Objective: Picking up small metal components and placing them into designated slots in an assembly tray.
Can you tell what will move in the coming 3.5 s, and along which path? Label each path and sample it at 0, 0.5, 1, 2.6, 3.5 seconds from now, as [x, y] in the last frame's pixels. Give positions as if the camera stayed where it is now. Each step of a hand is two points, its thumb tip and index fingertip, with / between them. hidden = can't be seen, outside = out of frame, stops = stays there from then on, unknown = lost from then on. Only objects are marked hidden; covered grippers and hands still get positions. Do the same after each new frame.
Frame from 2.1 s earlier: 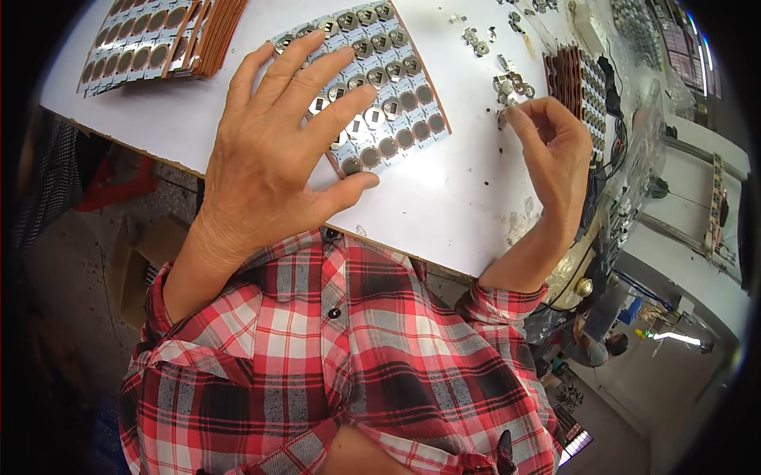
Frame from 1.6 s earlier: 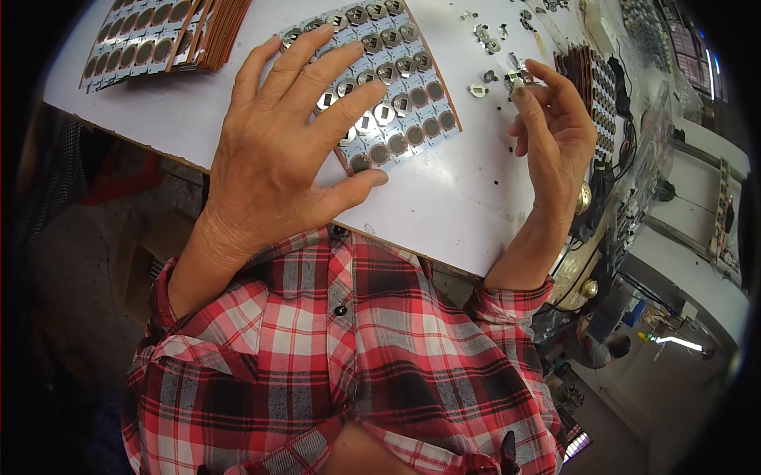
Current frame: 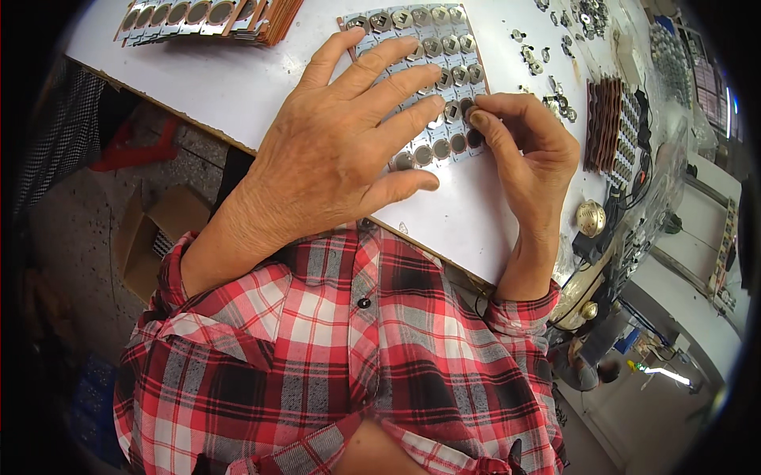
small round metal component: hidden hidden [522, 89] [475, 116] [481, 104]
left hand: [411, 179]/[439, 105] [412, 172]/[442, 106] [398, 163]/[430, 104] unknown
right hand: [477, 115]/[481, 98] [476, 115]/[473, 102] [524, 103]/[528, 86] [482, 120]/[489, 105] [487, 105]/[486, 90]

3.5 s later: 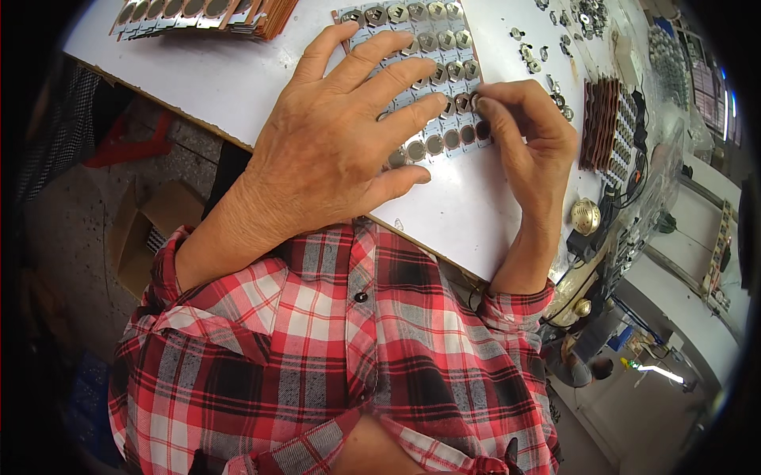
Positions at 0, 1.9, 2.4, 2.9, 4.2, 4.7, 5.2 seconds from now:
small round metal component: [477, 101] [483, 103] [482, 105] [477, 99] [483, 86] stops
small round metal component: hidden hidden hidden hidden [496, 104] [422, 158] [411, 157]
right hand: [483, 102]/[482, 87] [491, 105]/[495, 89] [488, 107]/[490, 89] [485, 101]/[483, 93] [502, 108]/[505, 91] [437, 152]/[436, 139] [430, 152]/[431, 143]

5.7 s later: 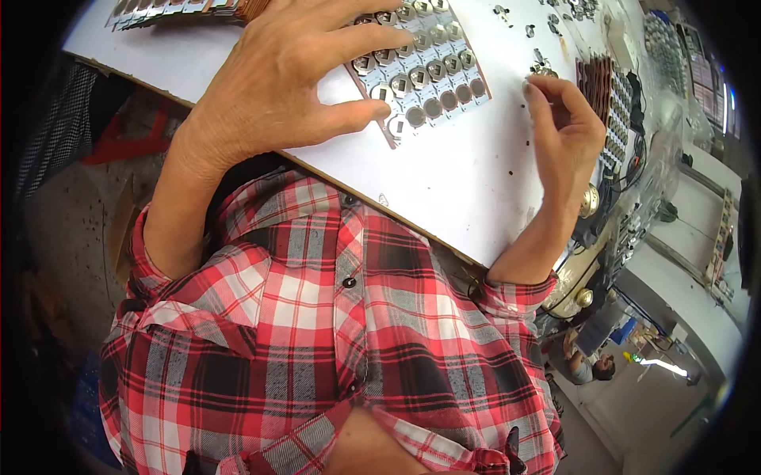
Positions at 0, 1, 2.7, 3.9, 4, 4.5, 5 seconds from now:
small round metal component: hidden [443, 103] [407, 117] stops
small round metal component: hidden hidden [512, 100] [429, 114] stops
left hand: [393, 94]/[416, 46] [397, 95]/[435, 30] unknown
right hand: [523, 89]/[524, 78] [464, 106]/[457, 87] [519, 100]/[512, 92] [451, 112]/[444, 96] [447, 109]/[441, 94] [442, 116]/[436, 104] [438, 115]/[433, 103]

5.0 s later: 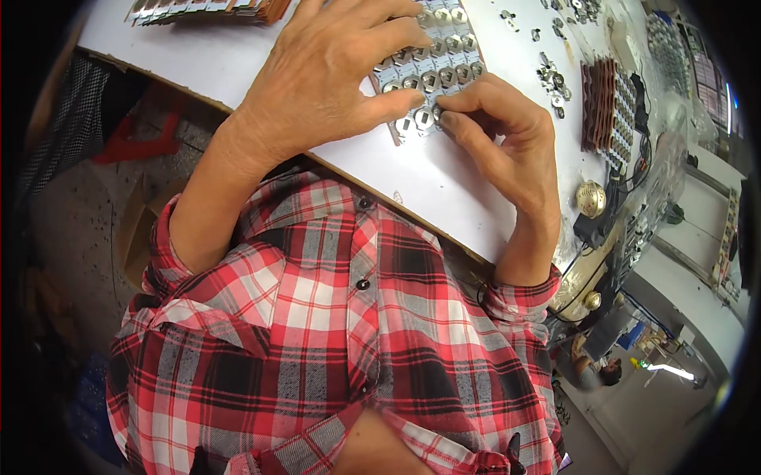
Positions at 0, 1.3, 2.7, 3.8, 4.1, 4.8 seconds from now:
small round metal component: hidden [499, 82] [452, 111] stops
small round metal component: hidden hidden hidden [516, 96] [513, 101] [495, 98]
right hand: [448, 117]/[444, 106] [511, 87]/[509, 69] [462, 114]/[458, 105] [522, 99]/[519, 83] [527, 105]/[526, 86] [507, 103]/[501, 88]

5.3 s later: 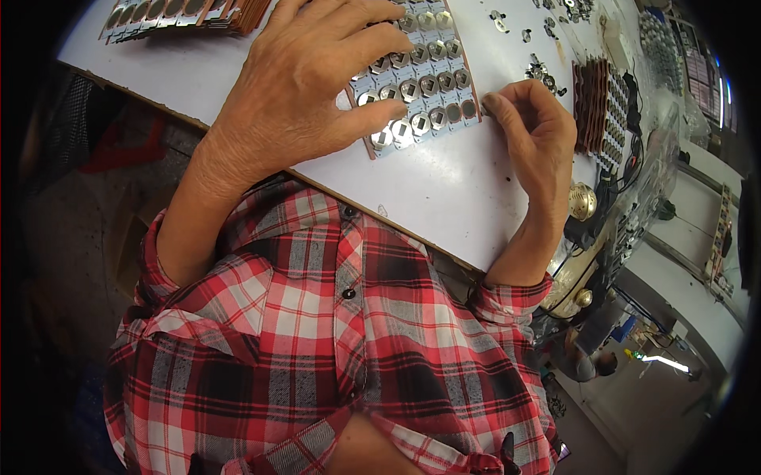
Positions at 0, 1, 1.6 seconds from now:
small round metal component: [486, 106] [488, 113] [458, 120]
left hand: [411, 92]/[416, 47] [462, 120]/[481, 105] [430, 87]/[462, 61]
right hand: [492, 97]/[498, 103] [499, 111]/[499, 93] [469, 118]/[464, 111]

